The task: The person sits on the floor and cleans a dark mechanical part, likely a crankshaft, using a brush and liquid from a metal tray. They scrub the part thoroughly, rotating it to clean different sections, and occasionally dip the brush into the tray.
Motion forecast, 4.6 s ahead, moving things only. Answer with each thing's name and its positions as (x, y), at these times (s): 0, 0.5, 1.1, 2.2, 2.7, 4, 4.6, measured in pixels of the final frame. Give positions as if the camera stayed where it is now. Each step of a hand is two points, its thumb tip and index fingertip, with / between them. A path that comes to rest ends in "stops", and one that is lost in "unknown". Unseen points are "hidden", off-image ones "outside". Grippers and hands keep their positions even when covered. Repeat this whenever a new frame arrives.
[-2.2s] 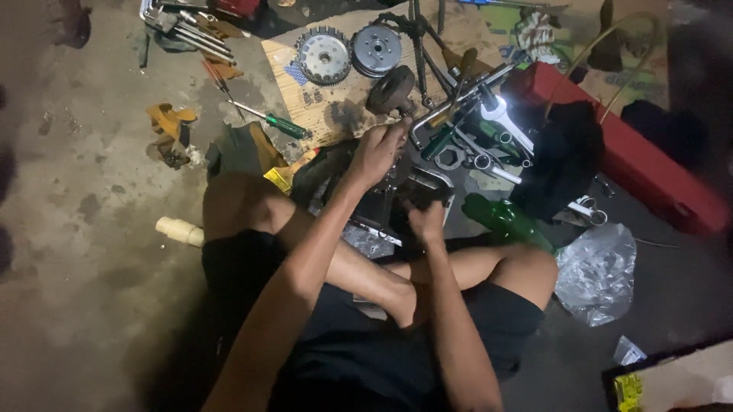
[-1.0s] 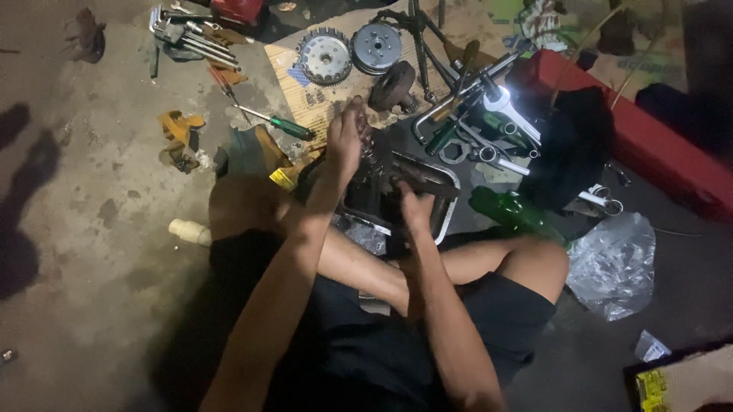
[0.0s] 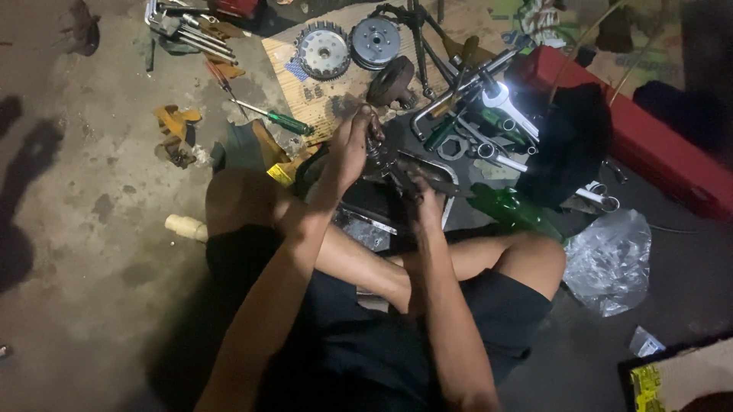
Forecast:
dark metal crankshaft with connecting rod: (377, 153) (378, 154) (379, 157) (378, 155) (381, 149) (371, 135) (378, 141)
dark-handled cleaning brush: (426, 181) (425, 183) (430, 188) (427, 185) (430, 180) (440, 200) (432, 190)
left hand: (363, 108)/(376, 136) (370, 114)/(382, 136) (376, 121)/(383, 132) (376, 125)/(372, 131) (376, 126)/(374, 132) (377, 120)/(366, 120) (378, 119)/(369, 120)
right hand: (412, 172)/(421, 172) (410, 171)/(422, 169) (412, 176)/(424, 173) (414, 181)/(419, 171) (420, 170)/(419, 165) (407, 178)/(414, 178) (409, 169)/(417, 151)

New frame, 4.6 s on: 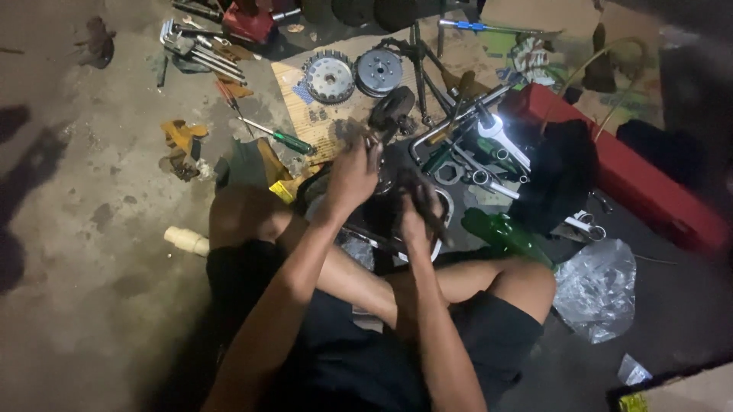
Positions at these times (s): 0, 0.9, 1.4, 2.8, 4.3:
dark metal crankshaft with connecting rod: (377, 166) (393, 182) (390, 178) (391, 170) (397, 170)
dark-handled cleaning brush: (427, 214) (411, 226) (391, 241) (398, 231) (384, 237)
left hand: (378, 146)/(370, 146) (394, 175)/(390, 154) (393, 166)/(388, 145) (389, 157)/(391, 138) (399, 155)/(392, 134)
right hand: (406, 193)/(413, 177) (401, 218)/(408, 202) (384, 228)/(390, 210) (387, 214)/(400, 201) (380, 218)/(379, 203)

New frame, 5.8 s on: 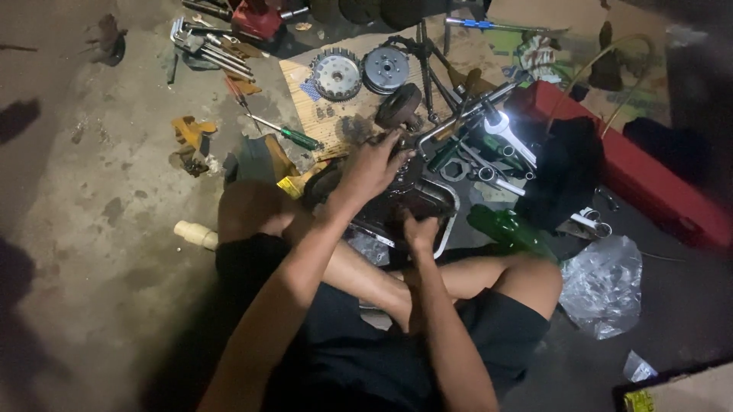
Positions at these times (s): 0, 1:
dark-handled cleaning brush: (417, 209) (446, 239)
right hand: (406, 210)/(414, 208) (424, 213)/(434, 202)

